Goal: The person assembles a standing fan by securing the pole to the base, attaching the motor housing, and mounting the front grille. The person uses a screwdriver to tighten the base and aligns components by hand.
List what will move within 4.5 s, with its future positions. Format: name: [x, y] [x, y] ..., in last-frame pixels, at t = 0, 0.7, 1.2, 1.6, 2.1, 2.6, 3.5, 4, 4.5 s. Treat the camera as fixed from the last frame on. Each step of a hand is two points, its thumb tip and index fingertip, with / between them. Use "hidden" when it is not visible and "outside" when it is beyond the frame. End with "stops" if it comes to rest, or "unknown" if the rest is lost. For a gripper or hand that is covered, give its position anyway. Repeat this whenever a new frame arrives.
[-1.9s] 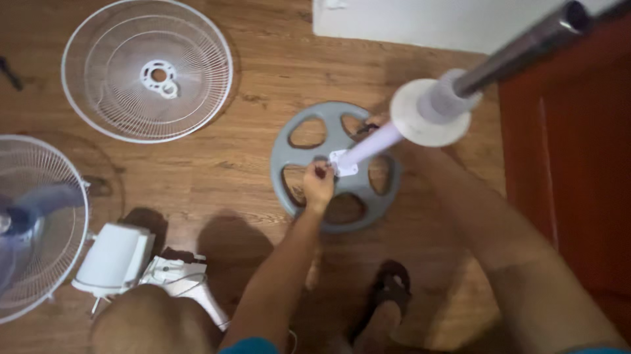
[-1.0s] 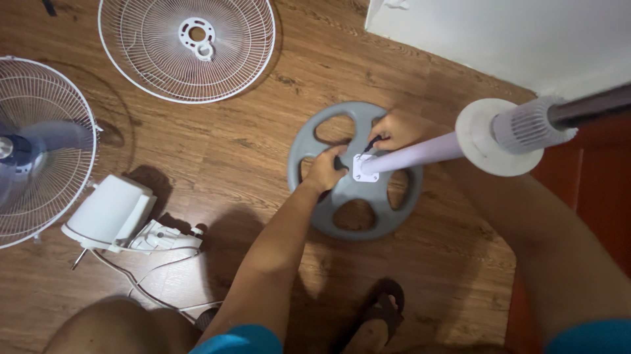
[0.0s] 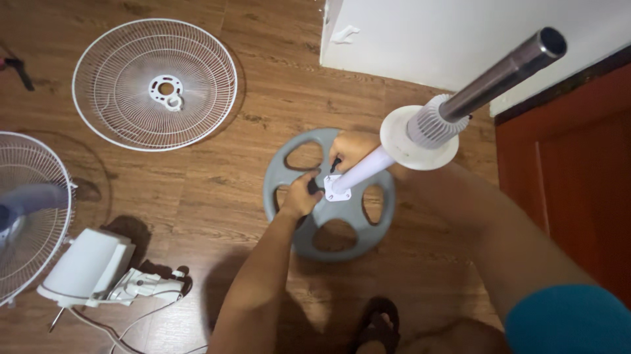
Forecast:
small black screwdriver: [335, 164] [336, 164] [327, 173] [326, 165] [322, 176] [316, 174] [320, 180] [336, 177] [352, 174]
left hand: [322, 195]/[318, 171] [322, 193]/[317, 171] [340, 177]/[332, 171] [329, 174]/[326, 165] [334, 177]/[331, 168] stops
right hand: [341, 169]/[334, 164] [340, 169]/[333, 164] [338, 169]/[334, 166] [342, 179]/[341, 177] [326, 172]/[329, 166] [329, 172]/[325, 168] [325, 167]/[327, 162] [325, 169]/[326, 164] [324, 172]/[327, 164]

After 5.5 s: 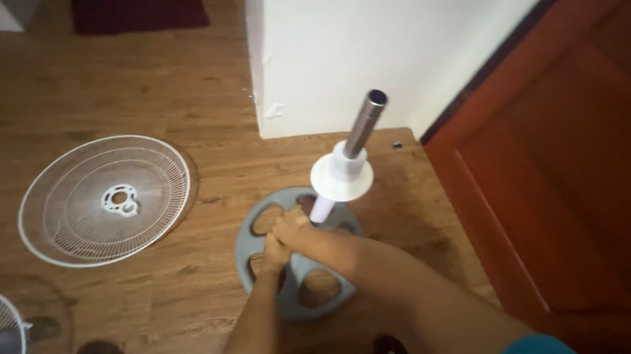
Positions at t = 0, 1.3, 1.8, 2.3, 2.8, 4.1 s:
small black screwdriver: [284, 239] hidden hidden hidden hidden [316, 255]
left hand: [299, 235]/[298, 230] [299, 239]/[299, 232] [300, 239]/[301, 233] [297, 240]/[297, 238] [298, 238]/[300, 238] [305, 268]/[296, 251]
right hand: [286, 236]/[286, 232] [288, 240]/[288, 235] [287, 238]/[288, 232] [288, 240]/[290, 232] [291, 237]/[291, 233] [326, 256]/[316, 250]

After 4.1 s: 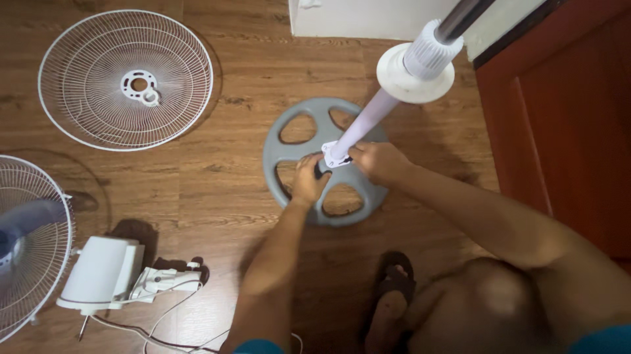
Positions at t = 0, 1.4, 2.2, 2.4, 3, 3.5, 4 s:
small black screwdriver: [347, 159] [337, 160] [324, 164] [323, 164] [321, 166] [329, 170] hidden
left hand: [329, 174]/[322, 156] [331, 177]/[326, 161] [330, 164]/[331, 151] [335, 164]/[336, 158] [329, 165]/[330, 152] [332, 167]/[335, 155] [336, 163]/[333, 152]
right hand: [357, 161]/[347, 154] [350, 161]/[343, 156] [333, 159]/[332, 156] [331, 162]/[330, 157] [330, 162]/[331, 160] [337, 164]/[339, 164] [326, 161]/[325, 159]

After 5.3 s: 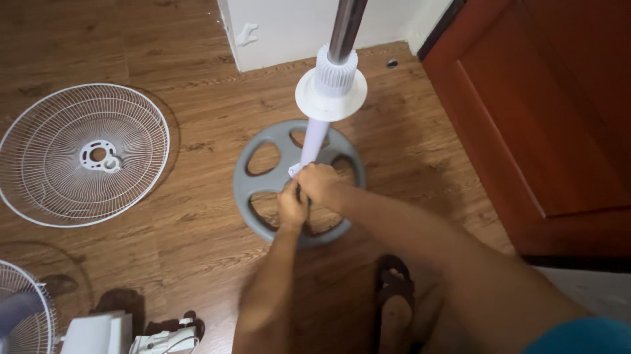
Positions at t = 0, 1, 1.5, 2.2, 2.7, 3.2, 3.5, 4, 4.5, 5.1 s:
right hand: [307, 188]/[307, 185] [307, 183]/[305, 181] [306, 182]/[305, 178] [307, 183]/[302, 177] [307, 181]/[315, 178] [301, 186]/[302, 181] [300, 177]/[313, 181] [308, 186]/[298, 180] [303, 187]/[305, 183] [303, 179]/[309, 181]

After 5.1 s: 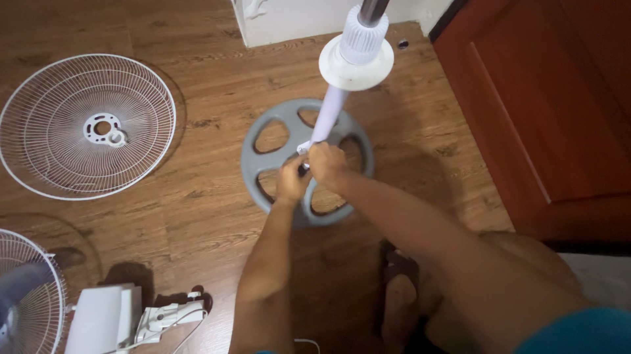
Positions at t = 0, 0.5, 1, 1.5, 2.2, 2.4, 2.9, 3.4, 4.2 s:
small black screwdriver: [306, 166] [312, 162] [318, 158] [331, 125] [327, 129] [326, 129] [321, 131] [327, 127] hidden
left hand: [313, 171]/[309, 157] [298, 166]/[300, 160] [307, 169]/[304, 161] [330, 156]/[314, 137] [337, 156]/[327, 138] [337, 155]/[328, 135] [334, 151]/[323, 139] [310, 130]/[310, 124] [319, 121]/[317, 114]
right hand: [311, 158]/[316, 161] [324, 158]/[323, 157] [330, 166]/[329, 165] [337, 127]/[332, 124] [330, 128]/[326, 127] [330, 127]/[327, 127] [322, 125]/[317, 119] [327, 121]/[327, 118] [327, 128]/[323, 126]

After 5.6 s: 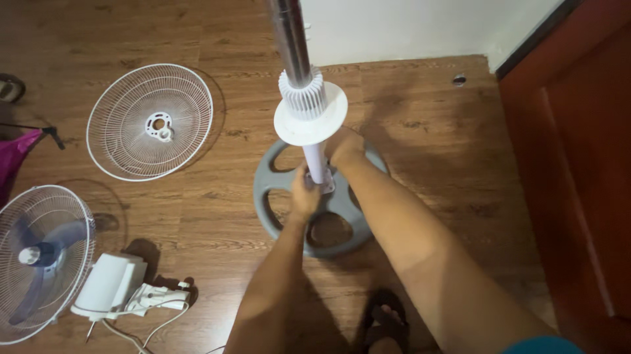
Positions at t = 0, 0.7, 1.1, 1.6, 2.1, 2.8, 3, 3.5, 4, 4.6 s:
left hand: [323, 180]/[318, 166] [325, 152]/[328, 144] [327, 152]/[328, 140] [327, 167]/[322, 143] [328, 159]/[326, 144] [328, 165]/[326, 141] [330, 161]/[324, 136] [328, 156]/[331, 150] [328, 159]/[330, 149] [323, 164]/[321, 147]
right hand: [322, 139]/[327, 136] [321, 140]/[336, 147] [324, 159]/[316, 153] [305, 148]/[306, 141] [306, 141]/[314, 128] [317, 162]/[319, 159] [323, 157]/[317, 148] [325, 144]/[319, 140] [332, 158]/[328, 157] [323, 155]/[325, 153]

